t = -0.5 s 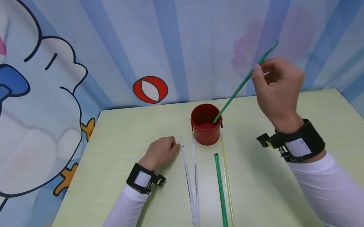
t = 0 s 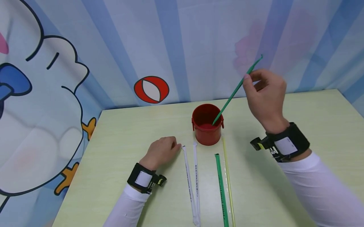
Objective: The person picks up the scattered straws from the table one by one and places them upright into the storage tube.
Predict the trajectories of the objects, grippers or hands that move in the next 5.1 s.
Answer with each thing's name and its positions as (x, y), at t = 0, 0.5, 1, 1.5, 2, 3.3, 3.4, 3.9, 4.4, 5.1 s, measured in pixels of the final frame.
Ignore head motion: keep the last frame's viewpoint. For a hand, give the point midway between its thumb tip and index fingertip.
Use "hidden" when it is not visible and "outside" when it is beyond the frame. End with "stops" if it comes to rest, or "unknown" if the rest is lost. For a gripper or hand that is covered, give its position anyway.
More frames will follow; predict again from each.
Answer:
green wrapped straw: (235, 93) (226, 101) (222, 107) (220, 108) (208, 105) stops
white wrapped straw: (189, 183) (189, 183) (189, 183) (189, 183) (189, 183) (189, 183) (189, 183) (189, 183) (188, 183) (180, 182)
left hand: (178, 146) (178, 146) (178, 146) (178, 146) (178, 146) (179, 147) (180, 148) (184, 155) (183, 154) (179, 153)
right hand: (241, 80) (229, 91) (224, 96) (222, 100) (226, 104) (234, 143) stops

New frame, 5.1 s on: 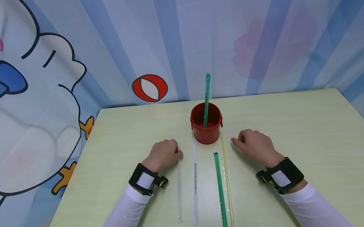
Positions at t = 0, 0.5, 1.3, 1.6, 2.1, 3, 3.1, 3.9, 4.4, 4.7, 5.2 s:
white wrapped straw: (179, 181) (178, 171) (179, 153) (181, 147) (180, 136) (172, 115) (171, 113) (177, 107) (184, 111) (187, 113) (193, 114)
left hand: (177, 152) (173, 143) (171, 128) (171, 123) (167, 116) (154, 103) (153, 102) (162, 100) (172, 101) (175, 102) (178, 104)

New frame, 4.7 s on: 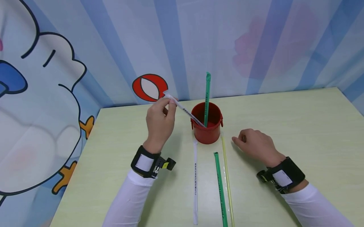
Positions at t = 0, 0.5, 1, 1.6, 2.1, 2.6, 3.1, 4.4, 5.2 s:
yellow straw in clear wrapper: (227, 178) (227, 178) (227, 178) (227, 178) (227, 178) (227, 178) (227, 178) (237, 179) (240, 167)
left hand: (176, 102) (178, 104) (178, 116) (182, 140) stops
right hand: (233, 141) (233, 141) (233, 141) (233, 141) (232, 141) (229, 150) (225, 157) (228, 153) (234, 146)

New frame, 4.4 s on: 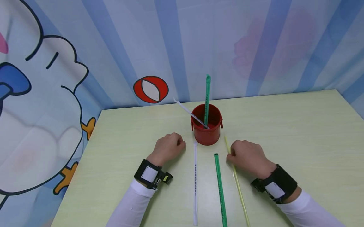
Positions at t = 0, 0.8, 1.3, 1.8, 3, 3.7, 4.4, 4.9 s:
yellow straw in clear wrapper: (237, 180) (239, 168) (240, 162) (240, 155) (240, 114) (242, 91) (238, 77) (228, 89)
right hand: (228, 154) (234, 147) (237, 142) (237, 137) (240, 100) (245, 82) (240, 70) (230, 80)

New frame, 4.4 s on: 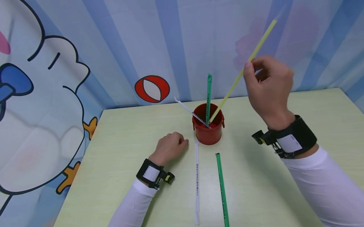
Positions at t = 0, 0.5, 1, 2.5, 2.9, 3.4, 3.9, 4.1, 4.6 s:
yellow straw in clear wrapper: (239, 76) (229, 88) (225, 95) (221, 96) stops
left hand: (185, 143) (185, 143) (185, 143) (184, 143) (184, 143) (184, 143) (184, 143) (185, 143) (190, 149)
right hand: (242, 69) (232, 79) (225, 88) (229, 104) (234, 124) (238, 136) stops

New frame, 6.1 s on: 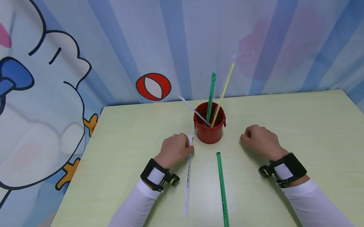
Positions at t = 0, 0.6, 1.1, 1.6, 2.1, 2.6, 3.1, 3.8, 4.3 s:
white wrapped straw: (188, 174) (184, 155) (181, 139) (180, 131) (175, 118) (169, 106) (172, 103) (185, 110) (192, 115)
left hand: (189, 148) (180, 132) (173, 118) (168, 110) (161, 103) (151, 95) (156, 95) (174, 102) (183, 110)

